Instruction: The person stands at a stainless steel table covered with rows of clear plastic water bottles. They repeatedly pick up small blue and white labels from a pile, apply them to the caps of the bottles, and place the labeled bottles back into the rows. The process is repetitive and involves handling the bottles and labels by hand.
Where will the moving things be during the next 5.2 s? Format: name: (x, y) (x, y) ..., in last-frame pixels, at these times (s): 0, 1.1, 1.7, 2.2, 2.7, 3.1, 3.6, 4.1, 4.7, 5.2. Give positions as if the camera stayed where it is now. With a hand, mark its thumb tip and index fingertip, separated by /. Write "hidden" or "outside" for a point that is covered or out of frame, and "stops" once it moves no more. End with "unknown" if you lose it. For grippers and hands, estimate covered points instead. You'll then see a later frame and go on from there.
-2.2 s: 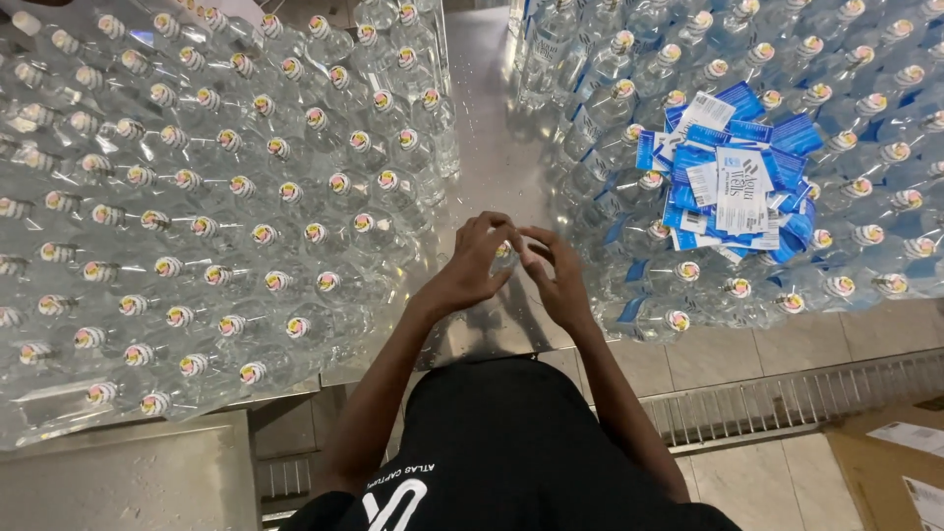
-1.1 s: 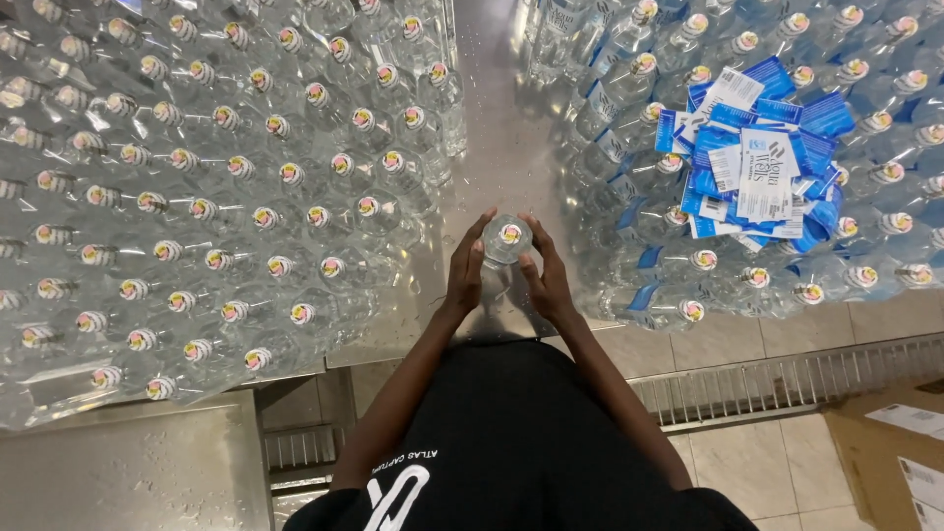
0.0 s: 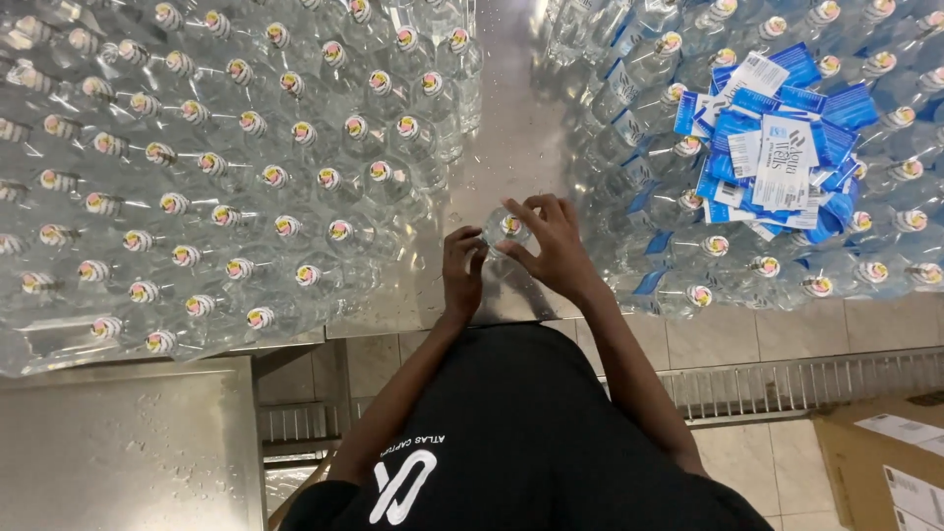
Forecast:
clear water bottle: (504, 232) (506, 208) (570, 53) (596, 25) stops
blue and white sleeve label: (785, 162) (785, 162) (785, 162) (785, 162) (793, 158) (819, 141) (539, 202) (490, 225) (493, 224) (480, 244)
left hand: (483, 245)/(483, 245) (482, 202)/(485, 202) (482, 216)/(468, 197) (483, 251)/(472, 237) (535, 240)/(528, 223) (554, 234)/(554, 219) (510, 199)/(510, 191) (485, 178)/(492, 222) (493, 176)/(487, 209) (473, 227)/(496, 221)
right hand: (498, 249)/(503, 203) (500, 206)/(518, 184) (574, 11)/outside (812, 73)/(825, 48) (788, 154)/(802, 120) (800, 138)/(867, 108) (575, 168)/(572, 185) (480, 241)/(491, 252) (491, 237)/(503, 218) (483, 233)/(492, 224)

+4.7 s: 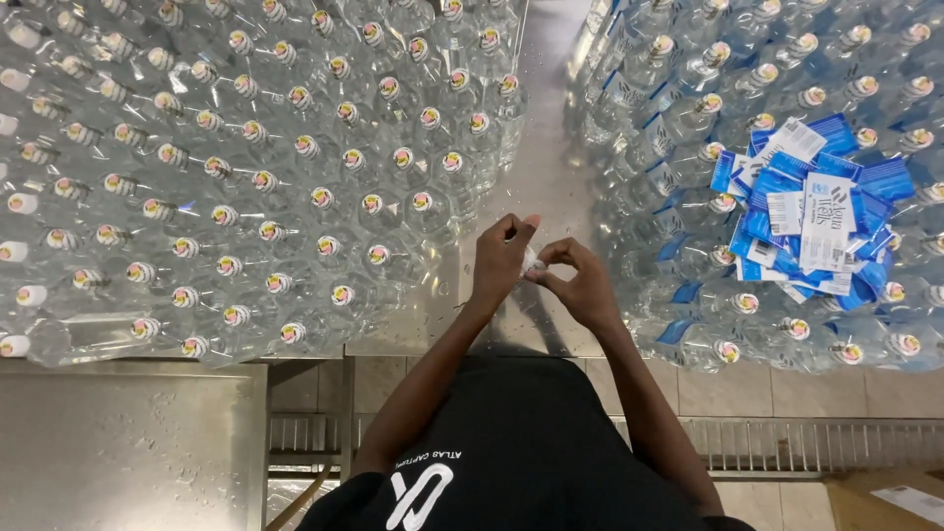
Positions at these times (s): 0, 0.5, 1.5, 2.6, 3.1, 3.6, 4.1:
clear water bottle: (504, 117) (504, 117) (504, 117) (504, 117) (504, 117) (504, 117) (544, 272)
blue and white sleeve label: (529, 263) (515, 280) (449, 303) (517, 273) (558, 275) (558, 263) (564, 265)
left hand: (535, 217)/(525, 247) (512, 265)/(533, 260) (442, 288)/(448, 290) (523, 247)/(529, 231) (549, 240)/(552, 228) (551, 245)/(548, 232) (551, 246)/(558, 235)
right hand: (527, 275)/(540, 258) (519, 271)/(527, 262) (501, 220)/(502, 205) (547, 292)/(581, 241) (595, 248)/(587, 236) (581, 246)/(578, 241) (578, 250)/(572, 233)

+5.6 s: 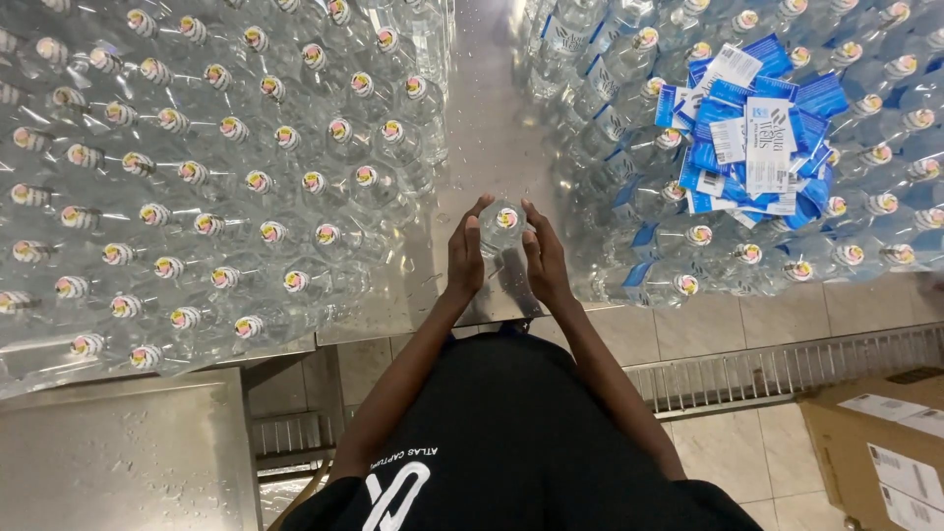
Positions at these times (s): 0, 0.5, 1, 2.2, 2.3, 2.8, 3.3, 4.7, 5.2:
clear water bottle: (504, 227) (504, 227) (499, 221) (571, 70) stops
blue and white sleeve label: (503, 246) (502, 244) (492, 234) (567, 79) stops
blue and white sleeve label: (767, 146) (767, 146) (767, 146) (767, 146) (767, 146) (799, 131) (815, 126) (528, 230) (511, 223)
left hand: (470, 219)/(488, 197) (477, 246)/(475, 235) (469, 227)/(474, 225) (487, 244)/(478, 225) (511, 244)/(504, 224) (514, 240)/(508, 224) (539, 208)/(543, 193) (506, 173)/(518, 220) (524, 226)/(510, 187)
right hand: (528, 230)/(525, 199) (512, 256)/(526, 209) (476, 247)/(511, 202) (669, 190)/(680, 170) (753, 155)/(777, 136) (775, 146)/(821, 123) (863, 131)/(860, 120) (537, 194)/(545, 204) (525, 225)/(529, 226)

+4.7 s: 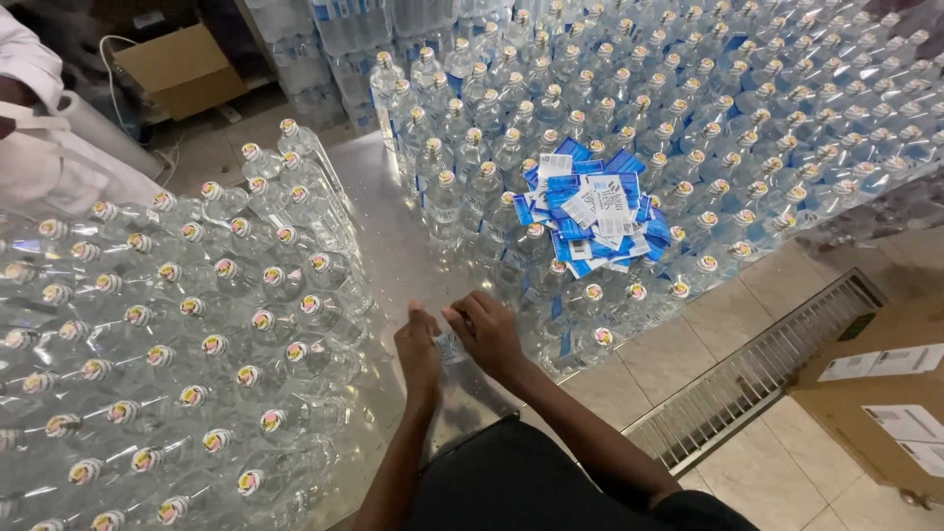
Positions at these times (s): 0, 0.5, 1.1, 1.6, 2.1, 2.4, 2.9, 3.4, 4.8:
clear water bottle: (305, 152) (305, 152) (305, 152) (305, 152) (305, 152) (305, 152) (305, 152) (350, 162) (434, 328)
blue and white sleeve label: (448, 342) (430, 342) (426, 376) (440, 377) (422, 369) (406, 372) (396, 431) (373, 446) (397, 338)
left hand: (411, 303)/(437, 337) (439, 342)/(418, 314) (403, 352)/(396, 341) (422, 370)/(421, 343) (418, 379)/(407, 371) (379, 361)/(390, 370) (349, 432)/(396, 402) (351, 439)/(371, 426) (394, 355)/(392, 338)
right hand: (443, 310)/(454, 315) (444, 339)/(448, 339) (424, 355)/(426, 356) (437, 338)/(442, 352) (408, 347)/(400, 347) (389, 338)/(380, 338) (350, 134)/(330, 132) (367, 139)/(357, 134) (445, 299)/(434, 316)

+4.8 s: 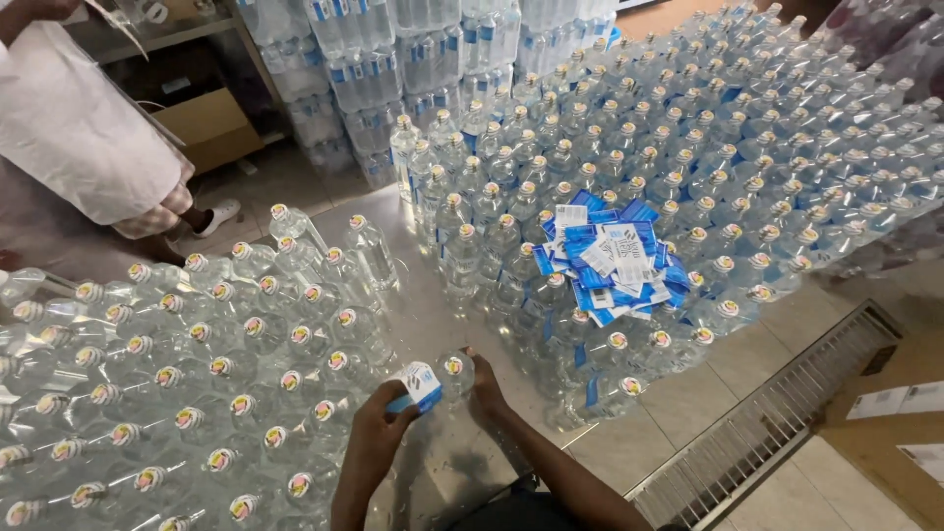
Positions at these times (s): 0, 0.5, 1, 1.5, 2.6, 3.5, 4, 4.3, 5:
clear water bottle: (454, 378) (471, 405) (474, 407) (476, 392) (463, 392) (461, 397) (456, 408) (456, 408) (441, 392)
blue and white sleeve label: (417, 388) (466, 384) (471, 390) (471, 392) (464, 406) (464, 414) (460, 423) (460, 423) (442, 394)
left hand: (416, 407)/(413, 389) (469, 395)/(470, 398) (462, 395)/(464, 390) (460, 401)/(473, 369) (439, 388)/(446, 369) (424, 391)/(428, 367) (456, 435)/(441, 428) (459, 434)/(451, 433) (420, 397)/(412, 393)
right hand: (463, 347)/(453, 364) (480, 373)/(462, 379) (485, 370)/(468, 372) (475, 380)/(467, 353) (477, 394)/(470, 366) (475, 412)/(473, 373) (486, 416)/(482, 379) (464, 417)/(450, 382) (433, 368)/(428, 349)

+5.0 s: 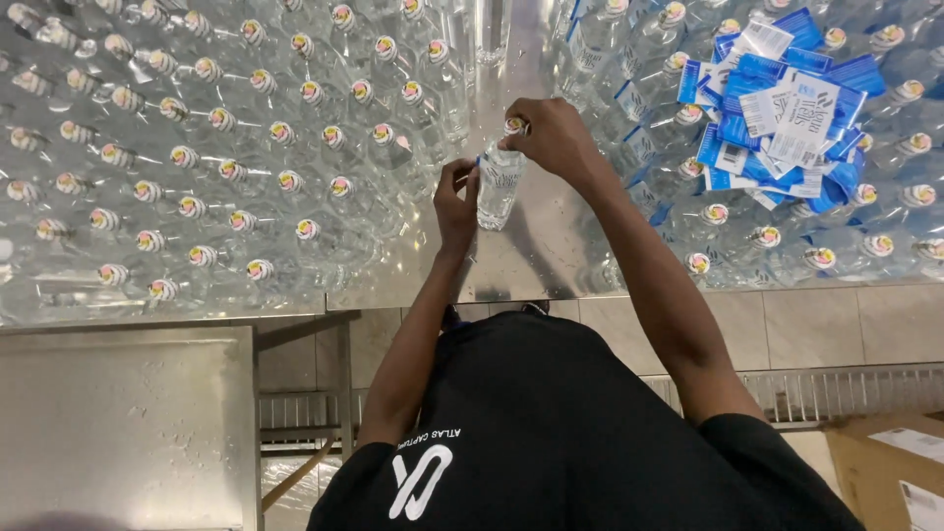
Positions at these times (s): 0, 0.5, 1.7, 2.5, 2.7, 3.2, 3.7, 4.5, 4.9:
clear water bottle: (500, 177) (501, 169) (600, 93) (600, 93) (600, 93) hidden hidden hidden hidden
blue and white sleeve label: (500, 181) (501, 166) (595, 101) (595, 101) (595, 101) hidden hidden hidden hidden
blue and white sleeve label: (804, 121) (804, 121) (804, 121) (835, 84) (895, 51) (513, 164) (485, 191) (462, 186) (464, 172)
left hand: (478, 170)/(472, 164) (475, 152)/(476, 148) (512, 201)/(507, 188) (515, 212)/(519, 202) (513, 204)/(518, 195) (530, 172)/(521, 159) (474, 177)/(456, 180) (449, 142)/(463, 179) (455, 137)/(474, 183)
right hand: (504, 146)/(508, 124) (495, 128)/(515, 114) (819, 75)/(852, 61) (820, 90)/(855, 73) (858, 60)/(890, 58) (536, 172)/(546, 165) (535, 143)/(502, 171) (451, 209)/(471, 212) (493, 172)/(506, 177)

